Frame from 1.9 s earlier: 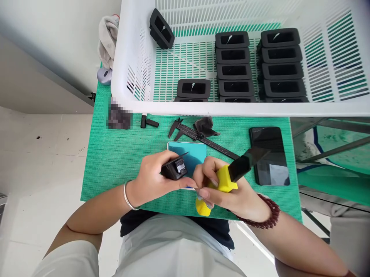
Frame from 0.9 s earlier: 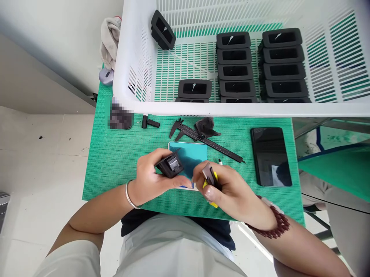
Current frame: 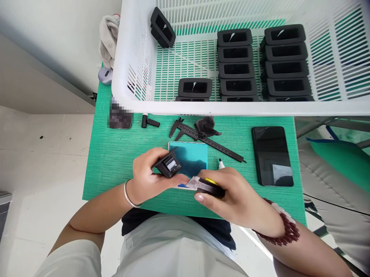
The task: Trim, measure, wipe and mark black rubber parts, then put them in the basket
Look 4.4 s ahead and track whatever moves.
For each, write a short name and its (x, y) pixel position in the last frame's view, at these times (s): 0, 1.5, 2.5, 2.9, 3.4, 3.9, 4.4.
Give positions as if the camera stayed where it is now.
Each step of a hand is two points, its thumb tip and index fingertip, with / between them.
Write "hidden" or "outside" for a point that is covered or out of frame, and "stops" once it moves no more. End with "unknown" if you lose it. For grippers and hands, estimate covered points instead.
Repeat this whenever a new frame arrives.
black rectangular rubber part: (168, 165) (173, 159) (153, 136) (151, 133) (168, 147) (171, 152) (172, 150)
yellow utility knife: (208, 186) (234, 142) (258, 152) stops
black caliper: (203, 139) (203, 139) (203, 139) (209, 135) (194, 167) (191, 169) (189, 169)
left hand: (196, 180)/(174, 163) (186, 171)/(177, 154) (141, 119)/(157, 119) (143, 123)/(148, 121) (157, 138)/(171, 132) (160, 147)/(179, 139) (172, 151)/(178, 136)
right hand: (191, 193)/(214, 197) (221, 141)/(227, 139) (213, 139)/(213, 141) (222, 143)/(218, 140) (190, 175)/(219, 168) (198, 170)/(209, 164) (198, 169)/(200, 158)

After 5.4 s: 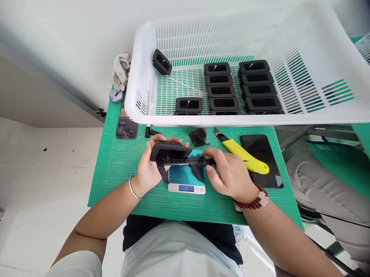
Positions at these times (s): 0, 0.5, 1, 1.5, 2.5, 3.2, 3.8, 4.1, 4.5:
black rectangular rubber part: (170, 150) (168, 148) (168, 148) (173, 151) (176, 153) (167, 144) (167, 148) (167, 158) (171, 158)
black caliper: (186, 161) (186, 159) (199, 140) (203, 142) (210, 144) (210, 143) (217, 141) (204, 148) (208, 151)
left hand: (152, 138)/(165, 142) (153, 140)/(162, 134) (155, 155)/(160, 139) (168, 168)/(168, 136) (180, 176)/(170, 136) (148, 136)/(173, 139) (151, 135)/(165, 140) (156, 135)/(172, 150) (164, 139)/(172, 153)
right hand: (205, 164)/(202, 155) (206, 162)/(205, 151) (209, 152)/(220, 146) (208, 152)/(218, 148) (209, 153)/(235, 165) (217, 152)/(223, 151) (217, 152)/(230, 159) (207, 157)/(217, 155) (207, 158)/(235, 169)

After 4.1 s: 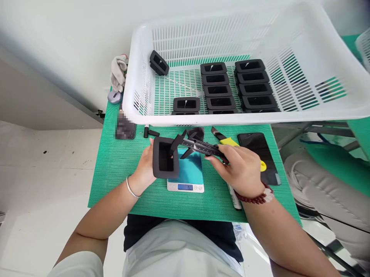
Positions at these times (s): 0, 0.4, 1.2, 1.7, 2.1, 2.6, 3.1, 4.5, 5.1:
black rectangular rubber part: (165, 158) (169, 157) (191, 162) (157, 144) (150, 145) (155, 145) (177, 159) (182, 158) (177, 154)
black caliper: (201, 147) (205, 149) (205, 146) (208, 146) (188, 140) (190, 142) stops
small black cloth: (196, 135) (196, 135) (196, 135) (196, 135) (196, 135) (197, 132) (199, 148) (198, 159) (192, 165)
left hand: (154, 135)/(170, 149) (162, 139)/(170, 153) (188, 171)/(176, 159) (145, 137)/(156, 139) (138, 136)/(150, 139) (143, 134)/(155, 137) (170, 151)/(177, 142) (180, 159)/(183, 151) (175, 155)/(181, 146)
right hand: (205, 156)/(214, 154) (205, 156)/(232, 167) (204, 156)/(230, 166) (208, 154)/(220, 153) (195, 146)/(195, 138) (207, 140)/(200, 134) (201, 148)/(204, 138) (194, 156)/(197, 164) (191, 160)/(197, 171)

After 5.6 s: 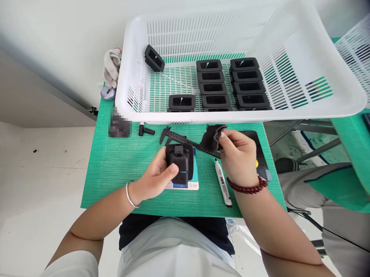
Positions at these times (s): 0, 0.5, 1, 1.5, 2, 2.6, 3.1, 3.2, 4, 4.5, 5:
black rectangular rubber part: (179, 163) (178, 161) (174, 154) (176, 158) (174, 154) (178, 159) (177, 156) (176, 158) (175, 163) (175, 164) (172, 162)
small black cloth: (212, 138) (199, 147) (202, 146) (188, 162) (192, 156) (190, 158) (196, 155) (196, 154) (190, 164) (189, 164) (188, 159)
left hand: (175, 165)/(183, 155) (174, 157)/(185, 154) (166, 150)/(175, 146) (176, 157)/(178, 149) (172, 156)/(174, 149) (180, 160)/(180, 153) (176, 159)/(178, 150) (180, 163)/(180, 151) (185, 170)/(186, 150) (188, 174)/(188, 154) (182, 167)/(183, 151)
right hand: (213, 136)/(212, 144) (202, 145)/(201, 148) (210, 140)/(206, 147) (186, 158)/(186, 162) (196, 154)/(196, 160) (189, 159)/(195, 168) (197, 151)/(200, 161) (197, 150)/(200, 160) (190, 161)/(191, 166) (191, 159)/(191, 165) (191, 157)/(194, 164)

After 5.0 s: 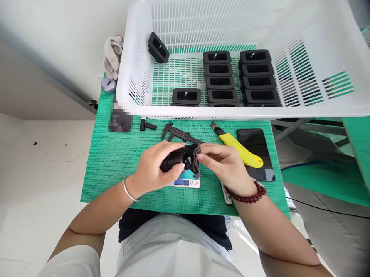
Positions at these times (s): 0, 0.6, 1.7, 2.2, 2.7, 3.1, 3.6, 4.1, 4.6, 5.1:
black rectangular rubber part: (175, 159) (178, 163) (177, 169) (182, 146) (180, 163) (179, 161) (178, 169) (174, 188) (174, 193) (179, 193)
small black cloth: (193, 157) (197, 152) (191, 160) (201, 149) (192, 152) (192, 159) (193, 154) (191, 172) (191, 181) (195, 171)
left hand: (186, 165)/(187, 148) (188, 170)/(190, 153) (190, 184)/(179, 147) (177, 158)/(173, 141) (186, 169)/(178, 155) (188, 170)/(177, 156) (186, 167)/(176, 164) (182, 186)/(173, 180) (180, 196)/(173, 184) (184, 195)/(174, 185)
right hand: (195, 155)/(197, 162) (200, 152)/(198, 156) (194, 158)/(196, 165) (199, 149)/(201, 154) (190, 157)/(192, 162) (189, 158)/(190, 165) (190, 159)/(188, 166) (189, 179)/(185, 186) (191, 184)/(185, 191) (192, 180)/(186, 185)

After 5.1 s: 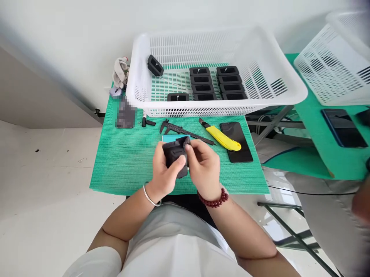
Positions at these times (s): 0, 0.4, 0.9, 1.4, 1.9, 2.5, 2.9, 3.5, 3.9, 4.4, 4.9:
black rectangular rubber part: (175, 157) (163, 156) (168, 157) (180, 165) (179, 164) (175, 161) (179, 163) (180, 163) (179, 164) (175, 158) (166, 151)
small black cloth: (185, 144) (187, 152) (180, 152) (193, 149) (195, 156) (194, 155) (199, 152) (202, 151) (199, 153) (194, 145) (184, 149)
left hand: (178, 154)/(171, 155) (161, 149)/(163, 151) (173, 155)/(168, 157) (191, 180)/(176, 158) (187, 177)/(181, 146) (180, 165)/(168, 155) (188, 167)/(172, 159) (182, 165)/(172, 156) (180, 167)/(171, 157) (175, 161)/(165, 153) (159, 148)/(158, 148)
right hand: (183, 150)/(179, 156) (187, 148)/(186, 161) (180, 153)/(179, 160) (194, 149)/(198, 158) (196, 155)/(196, 163) (192, 156)/(191, 162) (196, 153)/(196, 165) (201, 153)/(198, 165) (198, 156)/(197, 166) (193, 147)/(193, 160) (185, 146)/(187, 156)

